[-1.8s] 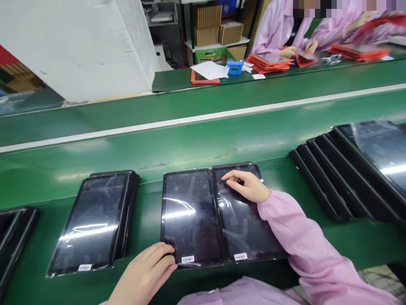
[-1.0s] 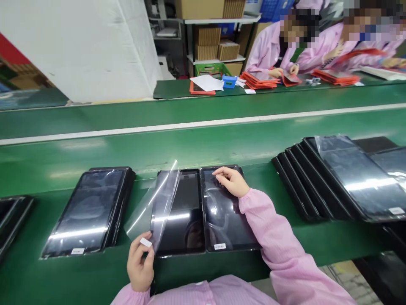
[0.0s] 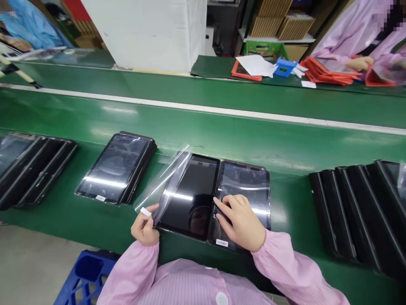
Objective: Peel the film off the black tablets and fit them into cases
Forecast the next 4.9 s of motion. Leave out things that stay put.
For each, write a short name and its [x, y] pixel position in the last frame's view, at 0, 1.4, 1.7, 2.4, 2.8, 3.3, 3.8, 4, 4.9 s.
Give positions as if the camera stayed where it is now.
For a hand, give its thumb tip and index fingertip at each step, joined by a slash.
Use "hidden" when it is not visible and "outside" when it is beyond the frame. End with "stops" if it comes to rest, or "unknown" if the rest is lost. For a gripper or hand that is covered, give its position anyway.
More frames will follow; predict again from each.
clear film with white label: [165, 185] [190, 194] [191, 199] [207, 198] [208, 203] [207, 206] [197, 200] [197, 200] [200, 199]
left hand: [151, 218]/[151, 225] [162, 219]/[156, 194] [149, 217]/[157, 194] [145, 212]/[158, 195] [146, 212]/[160, 198] [149, 207]/[162, 199] [149, 206]/[162, 197] stops
right hand: [219, 214]/[212, 204] [208, 150]/[207, 158] [208, 163]/[210, 165] [213, 161]/[221, 165] [215, 159]/[225, 166] [217, 163]/[226, 167] [213, 165]/[221, 166] [212, 164]/[221, 166] [212, 163]/[216, 160]

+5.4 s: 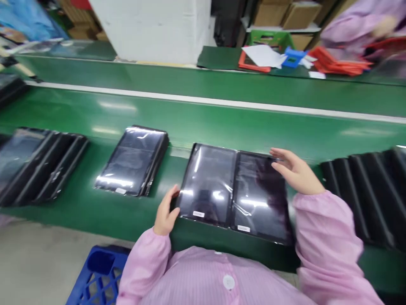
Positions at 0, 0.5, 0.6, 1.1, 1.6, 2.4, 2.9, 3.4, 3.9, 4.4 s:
clear film with white label: [261, 196] [261, 196] [261, 196] [260, 202] [276, 210] [259, 208] [235, 225] [241, 208] [253, 201] [264, 203]
left hand: [179, 206]/[177, 186] [240, 237]/[253, 218] [242, 232]/[252, 211] [229, 199]/[232, 182] [224, 195]/[231, 183] [230, 200]/[231, 183] [229, 207]/[233, 183] [230, 209]/[232, 184] [227, 201]/[221, 177] [193, 185]/[183, 181]
right hand: [270, 164]/[268, 150] [281, 173]/[280, 164] [281, 173]/[279, 164] [284, 170]/[284, 172] [295, 167]/[293, 170] [287, 169]/[290, 168] [244, 237]/[231, 240] [275, 192]/[269, 188] [307, 177]/[304, 168] [280, 194]/[287, 198]

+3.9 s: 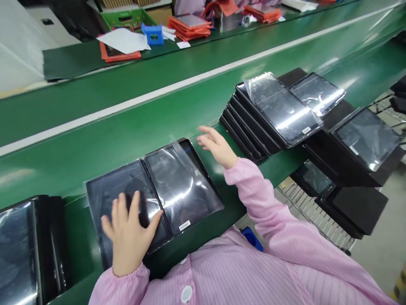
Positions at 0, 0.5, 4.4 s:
black tablet: [127, 212] [135, 210] [97, 215]
black tablet: [182, 186] [188, 183] [118, 202]
clear film with white label: [127, 212] [135, 210] [89, 217]
clear film with white label: [181, 187] [189, 182] [133, 194]
left hand: [155, 210]/[136, 192] [109, 226]/[104, 225] [83, 197]/[108, 181]
right hand: [200, 140]/[198, 132] [192, 167]/[201, 165] [89, 216]/[41, 179]

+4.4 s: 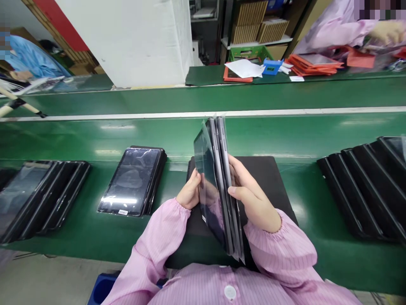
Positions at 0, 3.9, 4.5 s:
black tablet: [213, 188] [247, 229] [261, 237]
black tablet: [227, 188] [263, 230] [279, 239]
clear film with white label: [207, 186] [236, 232] [251, 244]
clear film with white label: [232, 188] [271, 233] [289, 243]
right hand: [227, 188]/[217, 151] [261, 195]/[258, 154] [284, 203]/[268, 165]

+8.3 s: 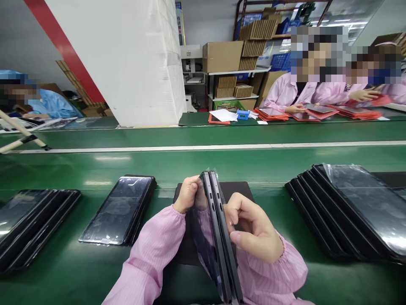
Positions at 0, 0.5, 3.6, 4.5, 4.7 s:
black tablet: [210, 233] [218, 232] [181, 213] [180, 195] [194, 190]
black tablet: [225, 233] [234, 232] [189, 210] [195, 194] [212, 191]
clear film with white label: [205, 235] [213, 233] [178, 215] [178, 195] [192, 190]
clear film with white label: [230, 233] [238, 231] hidden [200, 193] [217, 190]
left hand: [194, 183]/[199, 194] [199, 185]/[200, 194] [166, 172]/[174, 169] unknown
right hand: [229, 234]/[238, 226] [232, 235]/[245, 226] [201, 260]/[187, 235] [201, 196]/[190, 179] [211, 185]/[197, 173]

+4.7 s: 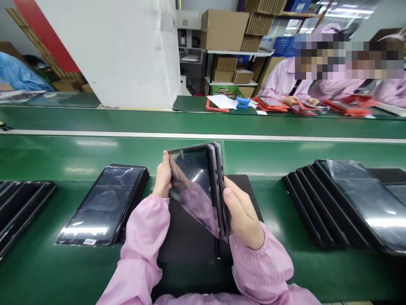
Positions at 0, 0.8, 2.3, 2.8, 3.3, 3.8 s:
black tablet: [196, 186] [200, 184] [199, 190] [199, 193] [198, 196] [193, 198]
black tablet: [216, 188] [224, 187] [226, 194] [225, 196] [224, 200] [209, 194]
clear film with white label: [193, 186] [198, 184] [197, 190] [197, 193] [196, 196] [191, 200]
clear film with white label: [223, 186] [230, 185] [233, 193] [231, 195] [230, 198] hidden
left hand: [166, 151]/[177, 160] [169, 152]/[177, 161] [168, 153]/[176, 162] [167, 151]/[175, 160] [170, 152]/[178, 162] [160, 151]/[169, 160]
right hand: [223, 185]/[205, 169] [233, 175]/[217, 180] [235, 181]/[231, 201] [222, 196]/[217, 192] [223, 199]/[221, 198] [213, 225]/[219, 226]

